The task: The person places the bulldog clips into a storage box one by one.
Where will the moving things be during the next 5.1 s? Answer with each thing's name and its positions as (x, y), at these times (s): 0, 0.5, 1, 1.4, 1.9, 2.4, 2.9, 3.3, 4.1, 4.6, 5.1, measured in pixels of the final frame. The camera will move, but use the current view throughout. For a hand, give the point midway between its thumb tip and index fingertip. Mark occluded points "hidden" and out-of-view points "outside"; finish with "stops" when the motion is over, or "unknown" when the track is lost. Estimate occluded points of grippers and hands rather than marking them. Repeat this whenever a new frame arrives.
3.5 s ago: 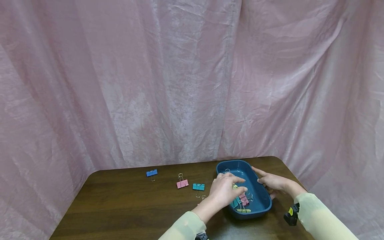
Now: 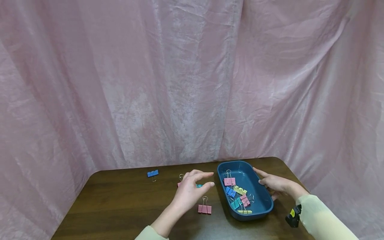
left hand: (212, 178) (200, 178) (191, 179) (187, 181) (186, 186) (188, 192) (194, 195) (198, 196) (202, 197) stops

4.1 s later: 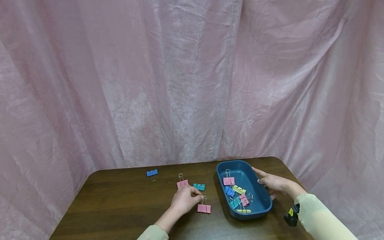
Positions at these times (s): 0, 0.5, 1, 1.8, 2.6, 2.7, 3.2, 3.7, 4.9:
pink bulldog clip: (204, 208) (204, 208) (204, 208) (204, 209) (204, 207) (204, 207) (202, 201) (198, 193) (192, 179)
left hand: (201, 197) (201, 197) (202, 197) (201, 199) (202, 198) (202, 197) (199, 193) (195, 185) (188, 172)

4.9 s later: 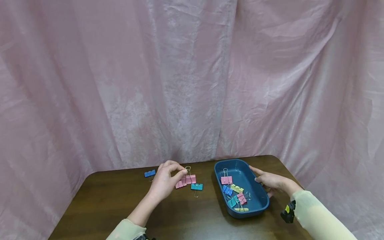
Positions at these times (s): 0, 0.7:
pink bulldog clip: (189, 179) (192, 171)
left hand: (185, 172) (190, 164)

